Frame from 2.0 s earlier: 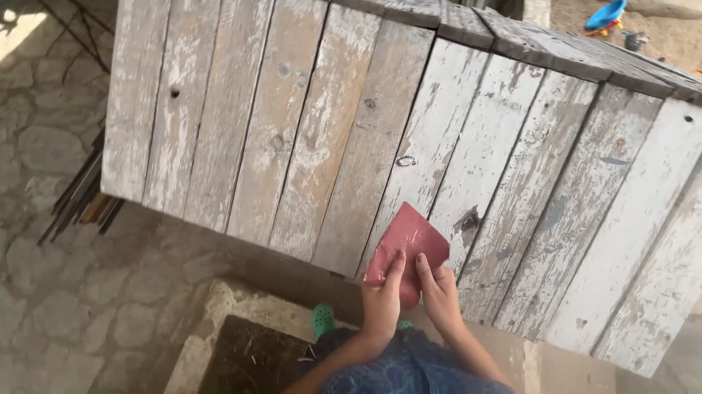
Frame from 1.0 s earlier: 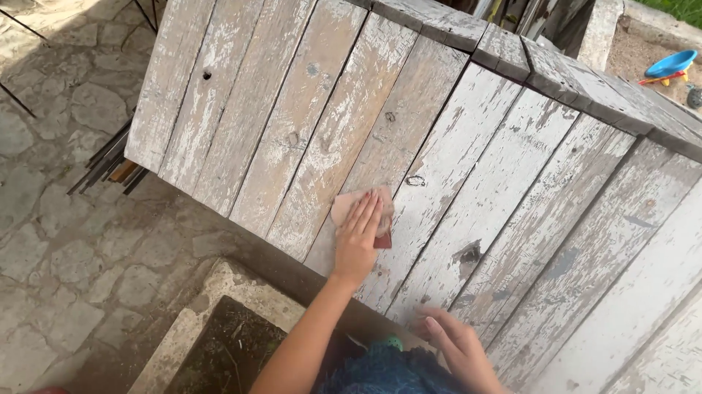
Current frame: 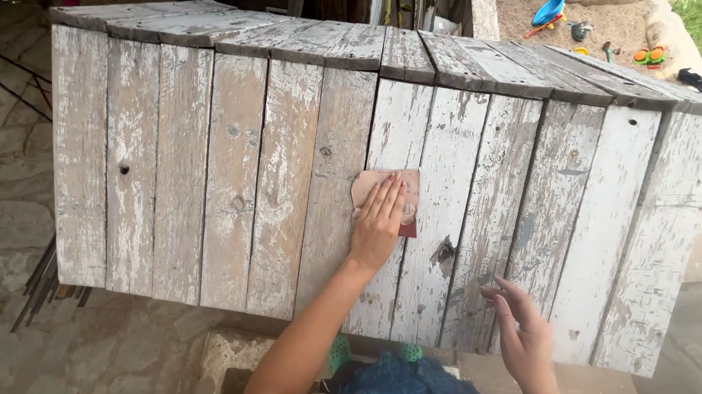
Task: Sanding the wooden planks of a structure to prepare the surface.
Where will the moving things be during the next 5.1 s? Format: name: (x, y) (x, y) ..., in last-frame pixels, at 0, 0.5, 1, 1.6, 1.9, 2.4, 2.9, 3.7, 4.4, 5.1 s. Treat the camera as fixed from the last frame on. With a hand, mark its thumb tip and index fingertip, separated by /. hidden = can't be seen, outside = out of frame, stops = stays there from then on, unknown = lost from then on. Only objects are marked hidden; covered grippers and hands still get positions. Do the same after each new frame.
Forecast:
red sandpaper sheet with tan backing: (386, 201) (387, 144) (381, 164) (384, 126) (379, 130) (403, 135) (384, 178) (386, 153) (396, 178) (392, 184)
left hand: (391, 206)/(405, 186) (385, 157)/(406, 128) (367, 183)/(402, 156) (378, 142)/(401, 110) (390, 147)/(392, 111) (415, 158)/(421, 119) (356, 197)/(396, 169) (369, 173)/(398, 140) (374, 198)/(408, 168) (384, 195)/(401, 170)
right hand: (499, 303)/(494, 279) (485, 314)/(483, 291) (494, 290)/(506, 261) (574, 231)/(602, 218) (581, 220)/(607, 210) (583, 219)/(610, 209) (579, 221)/(607, 212) (578, 222)/(616, 212) (583, 232)/(627, 222) (578, 222)/(620, 211)

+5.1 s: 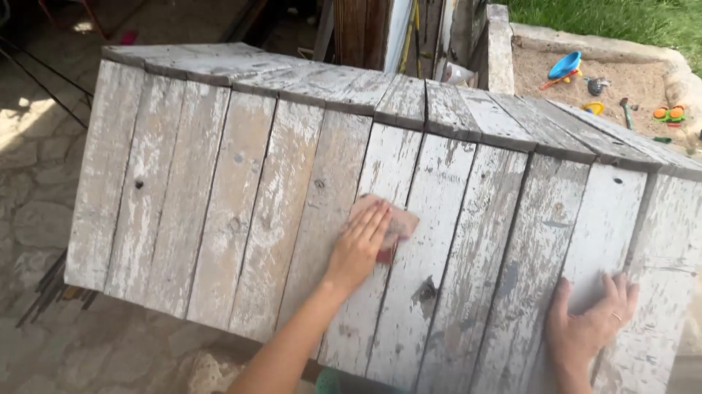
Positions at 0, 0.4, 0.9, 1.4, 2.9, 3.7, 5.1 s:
red sandpaper sheet with tan backing: (383, 224) (391, 180) (392, 163) (386, 216) (361, 317) (356, 279) (356, 353)
left hand: (375, 234)/(392, 212) (378, 193)/(401, 167) (378, 180)/(402, 155) (367, 229)/(393, 210) (356, 326)/(370, 303) (344, 291)/(362, 264) (355, 363)/(369, 341)
right hand: (564, 280)/(607, 274) (560, 282)/(601, 273) (563, 282)/(605, 272) (561, 287)/(608, 281) (554, 285)/(603, 276) (544, 282)/(584, 273) (570, 300)/(611, 284)

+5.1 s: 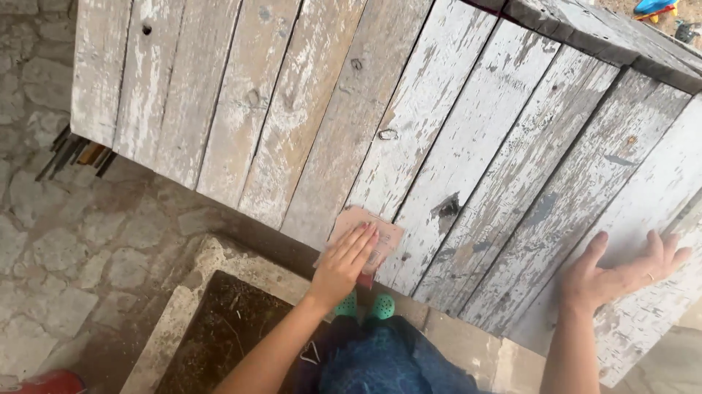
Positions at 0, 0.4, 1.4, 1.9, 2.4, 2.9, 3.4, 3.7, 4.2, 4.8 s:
red sandpaper sheet with tan backing: (361, 243) (352, 264) (235, 214) (284, 270) (381, 183) (335, 240) (365, 286) (348, 275) (408, 287) (494, 89)
left hand: (358, 251)/(377, 235) (352, 257)/(369, 239) (251, 236)/(240, 202) (279, 298)/(284, 253) (379, 203)/(387, 169) (358, 247)/(338, 224) (370, 293)/(384, 273) (324, 279)/(339, 259) (421, 299)/(414, 285) (331, 280)/(330, 263)
right hand: (607, 234)/(655, 229) (613, 238)/(655, 232) (607, 235)/(643, 222) (593, 233)/(632, 223) (585, 231)/(618, 221) (584, 230)/(615, 217) (589, 233)/(621, 221) (496, 250)/(493, 235) (417, 279)/(447, 253) (435, 108)/(448, 62)

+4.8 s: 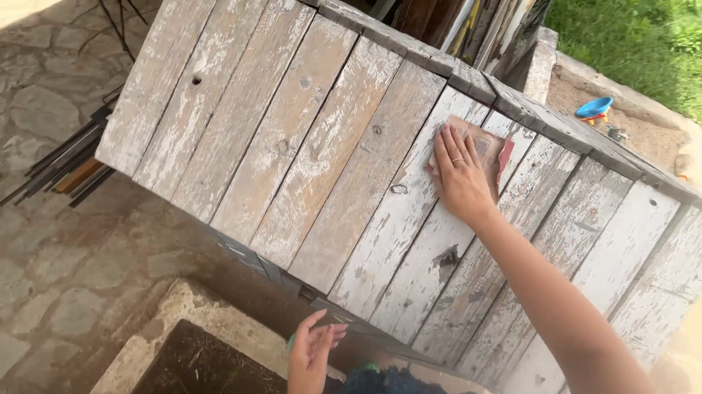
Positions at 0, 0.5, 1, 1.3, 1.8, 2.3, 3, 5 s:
red sandpaper sheet with tan backing: (473, 155) (448, 174) (480, 132) (477, 137) (476, 160) (456, 185) (441, 162) (447, 117)
left hand: (327, 324)/(325, 309) (289, 289)/(289, 274) (288, 305)/(289, 292) (301, 318)/(299, 302) (308, 328)/(304, 312) (303, 333)/(297, 316) (307, 330)/(306, 312) (307, 342)/(306, 325)
right hand: (425, 168)/(435, 133) (435, 196)/(409, 168) (467, 150)/(439, 128) (445, 169)/(424, 155) (446, 200)/(427, 182) (435, 215)/(416, 205) (422, 199)/(406, 190) (432, 148)/(419, 135)

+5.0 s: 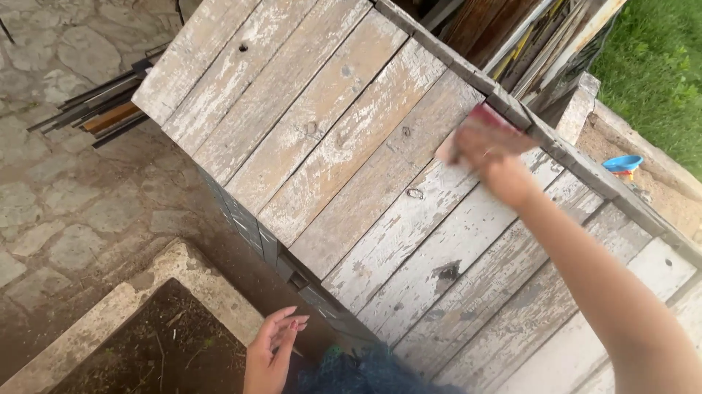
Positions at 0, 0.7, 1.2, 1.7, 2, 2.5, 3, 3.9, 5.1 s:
red sandpaper sheet with tan backing: (485, 137) (452, 173) (479, 168) (480, 177) (504, 155) (441, 206) (376, 247) (415, 291) (454, 189)
left hand: (294, 325)/(297, 308) (297, 321)/(298, 304) (298, 320)/(300, 304) (302, 319)/(304, 302) (302, 320)/(304, 303) (308, 320)/(309, 303) (350, 261)/(347, 259) (401, 305)/(408, 307) (320, 281)/(331, 277)
right hand: (462, 164)/(452, 148) (446, 189)/(424, 175) (473, 189)/(451, 172) (475, 204)/(455, 183) (484, 193)/(470, 182) (434, 230)/(414, 216) (397, 221)/(386, 221) (437, 256)/(425, 253) (427, 191)/(455, 172)

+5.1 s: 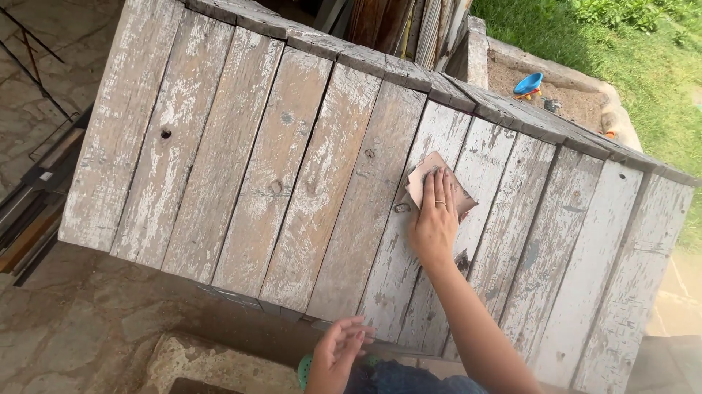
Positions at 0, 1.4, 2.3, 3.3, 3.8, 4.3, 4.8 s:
red sandpaper sheet with tan backing: (439, 189) (442, 157) (447, 135) (446, 141) (440, 168) (451, 127) (446, 136)
left hand: (359, 331)/(364, 320) (362, 349)/(356, 333) (370, 350)/(361, 330) (370, 362)/(363, 342) (368, 364)/(362, 345) stops
right hand: (415, 200)/(432, 173) (404, 183)/(414, 138) (424, 144)/(425, 127) (439, 161)/(412, 148) (439, 189)/(410, 171) (442, 158)/(407, 152) (428, 161)/(413, 158)

